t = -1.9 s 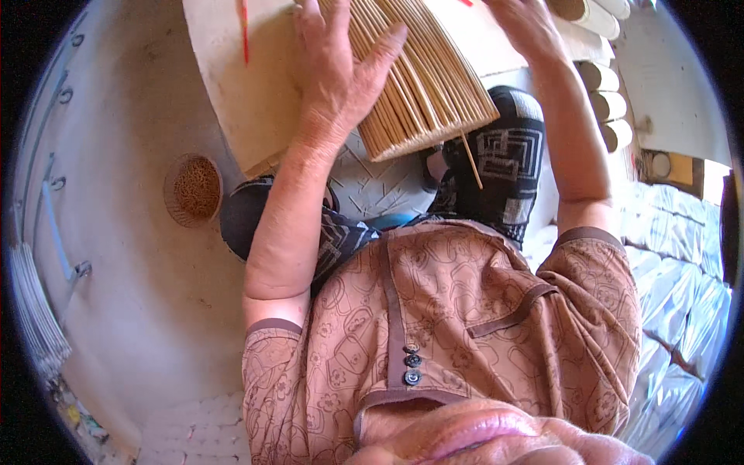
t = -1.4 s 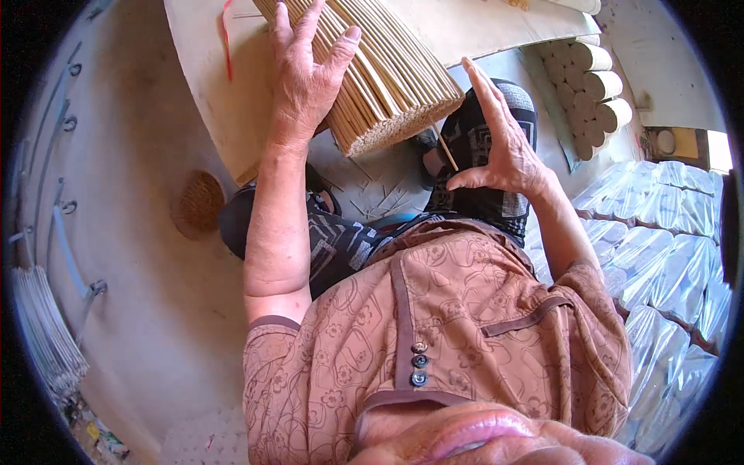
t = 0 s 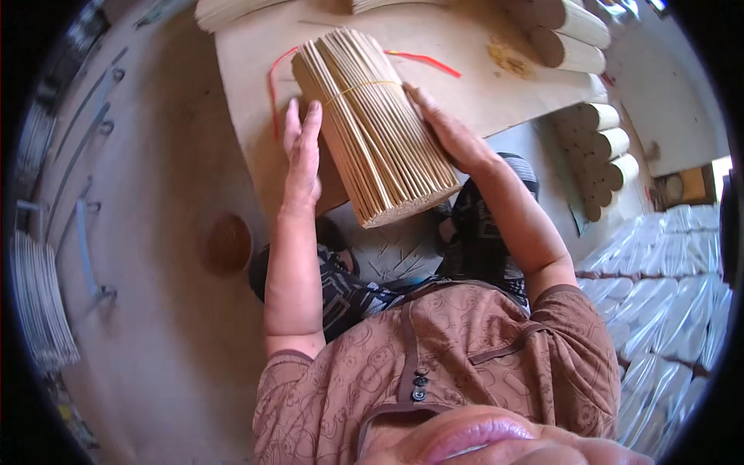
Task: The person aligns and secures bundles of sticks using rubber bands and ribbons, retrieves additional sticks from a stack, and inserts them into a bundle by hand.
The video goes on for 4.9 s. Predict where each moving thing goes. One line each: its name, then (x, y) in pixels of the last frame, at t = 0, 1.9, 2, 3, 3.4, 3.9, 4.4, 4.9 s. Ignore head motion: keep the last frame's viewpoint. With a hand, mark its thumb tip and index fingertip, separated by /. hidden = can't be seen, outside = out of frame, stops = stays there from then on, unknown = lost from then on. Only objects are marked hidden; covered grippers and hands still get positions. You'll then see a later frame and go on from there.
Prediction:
left hand: (315, 107)/(301, 103) (351, 100)/(315, 90) (352, 99)/(315, 90) (345, 92)/(302, 87) (375, 98)/(320, 87) (354, 95)/(307, 87) (360, 100)/(328, 80) (363, 103)/(328, 82)
right hand: (420, 90)/(404, 87) (381, 99)/(397, 70) (378, 101)/(392, 71) (369, 98)/(387, 63) (365, 110)/(381, 75) (349, 84)/(366, 38) (345, 83)/(353, 39) (371, 72)/(392, 52)

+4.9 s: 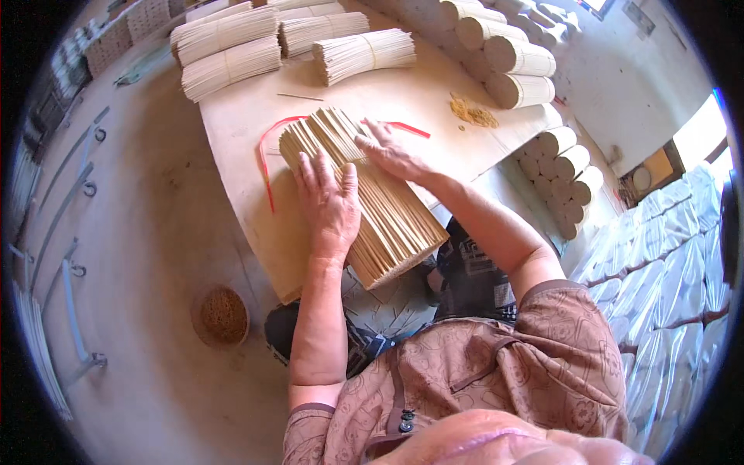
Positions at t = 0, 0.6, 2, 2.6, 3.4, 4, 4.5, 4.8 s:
large bundle of bamboo sticks: (370, 195) (333, 206) (326, 223) (340, 212) (343, 140) (337, 147) (343, 148) (336, 159)
left hand: (351, 172)/(317, 153) (273, 187)/(277, 186) (257, 205)/(281, 205) (305, 188)/(277, 165) (368, 204)/(263, 137) (367, 195)/(265, 140) (388, 194)/(266, 147) (373, 211)/(255, 157)
right hand: (354, 141)/(367, 120) (349, 162)/(355, 149) (353, 163)/(352, 164) (345, 133)/(334, 148) (421, 6)/outside (325, 87)/(270, 57) (351, 122)/(345, 102) (390, 99)/(353, 109)

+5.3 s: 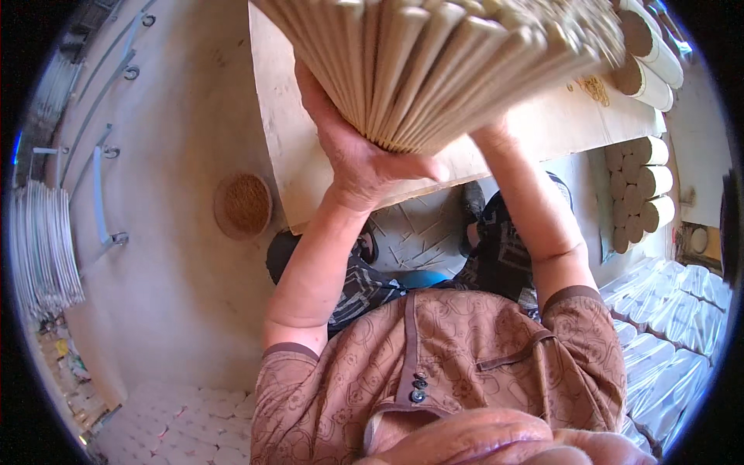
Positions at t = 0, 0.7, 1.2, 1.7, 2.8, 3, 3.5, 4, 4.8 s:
large bundle of bamboo sticks: (418, 87) (419, 56) (437, 45) (415, 51) (423, 60) (424, 60) (418, 71) (411, 47) (435, 116)
left hand: (442, 184)/(291, 55) (438, 175)/(301, 47) (460, 158)/(319, 47) (453, 155)/(329, 47) (444, 149)/(323, 40) (443, 155)/(312, 45) (445, 160)/(303, 36) (444, 138)/(309, 37) (426, 93)/(377, 71)
right hand: (494, 29)/(448, 18) (518, 55)/(481, 33) (481, 49)/(469, 28) outside unknown

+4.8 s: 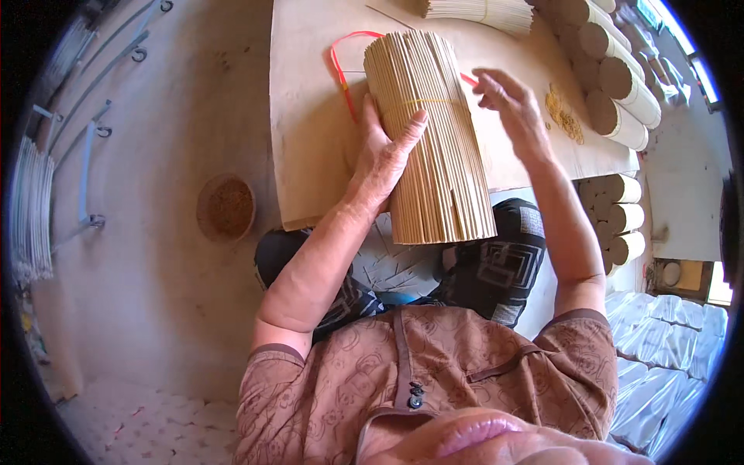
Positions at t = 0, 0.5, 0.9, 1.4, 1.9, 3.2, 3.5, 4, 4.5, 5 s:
large bundle of bamboo sticks: (430, 137) (431, 137) (430, 138) (437, 149) (446, 166) (446, 204) (443, 188) (432, 152) (431, 140) (424, 141)
single bamboo stick: hidden hidden (467, 252) (467, 252) (467, 252) (419, 323) hidden hidden hidden hidden
left hand: (427, 114)/(383, 93) (437, 120)/(387, 89) (435, 123)/(382, 93) (442, 124)/(389, 87) (435, 118)/(405, 90) (382, 85)/(381, 73) (389, 87)/(390, 80) (427, 112)/(383, 80) unknown
right hand: (481, 80)/(471, 77) (427, 44)/(413, 46) (434, 37)/(418, 38) (436, 52)/(424, 57) (483, 94)/(479, 96) (475, 310)/(469, 302) (510, 261)/(508, 244) (459, 107)/(465, 82) (435, 111)/(443, 78) (433, 102)/(451, 68)

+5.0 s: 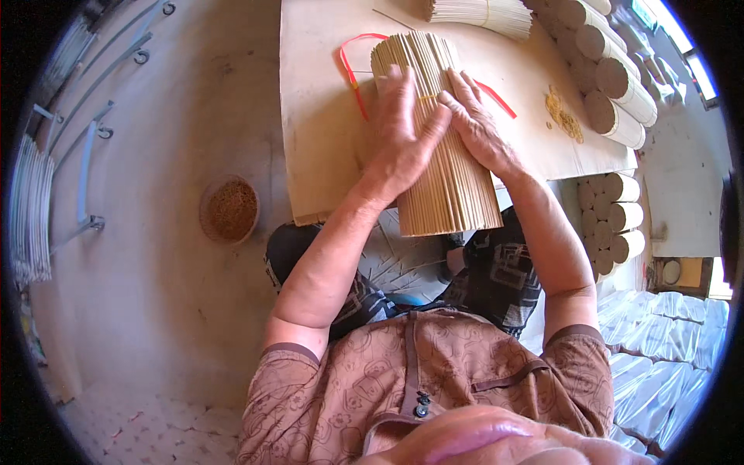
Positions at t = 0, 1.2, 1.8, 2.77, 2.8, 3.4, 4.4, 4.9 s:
large bundle of bamboo sticks: (436, 134) (445, 126) (463, 75) (451, 61) stops
red ribbon with yellow mark: (374, 35) (374, 35) (374, 35) (371, 46) (371, 45) (383, 47) (489, 97) (430, 98)
left hand: (446, 113)/(405, 73) (467, 89)/(409, 35) (399, 61)/(353, 22) (335, 77)/(329, 79) (336, 74)/(330, 77) (325, 66)/(320, 66) (436, 130)/(429, 131) (485, 160)/(479, 162)
right hand: (440, 100)/(454, 69) (505, 30)/(461, 36) (541, 51)/(512, 33) (401, 42)/(402, 29) (410, 39)/(412, 26) (499, 37)/(499, 36) (449, 143)/(462, 136) (451, 140)/(469, 130)

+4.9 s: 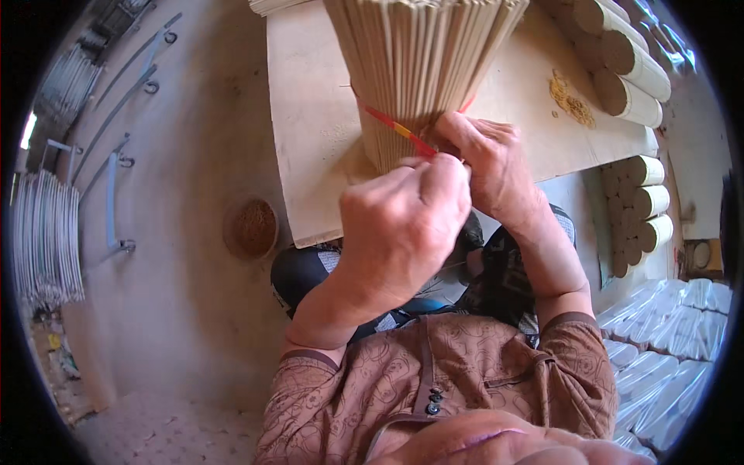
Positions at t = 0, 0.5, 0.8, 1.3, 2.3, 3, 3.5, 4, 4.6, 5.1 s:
large bundle of bamboo sticks: (416, 70) (416, 70) (416, 70) (416, 70) (416, 70) (416, 70) (422, 75) (428, 67) (400, 68) (422, 136)
red ribbon with yellow mark: (389, 122) (399, 123) (400, 123) (403, 124) (368, 127) (325, 83) (321, 69) stops
left hand: (461, 177)/(450, 182) (423, 161)/(390, 126) (390, 135)/(383, 129) (384, 125)/(379, 123) (390, 160)/(383, 164) (330, 92)/(312, 91) (456, 187)/(348, 84) (446, 177)/(346, 77) (442, 161)/(332, 79) (398, 110)/(399, 113)
right hand: (430, 156)/(448, 142) (440, 125)/(445, 126) (441, 123)/(447, 117) (445, 121)/(452, 114) (478, 140)/(453, 149) (501, 64)/(506, 71) (449, 58)/(453, 53) (444, 92)/(446, 72) (462, 59)/(441, 47) (460, 77)/(446, 96)

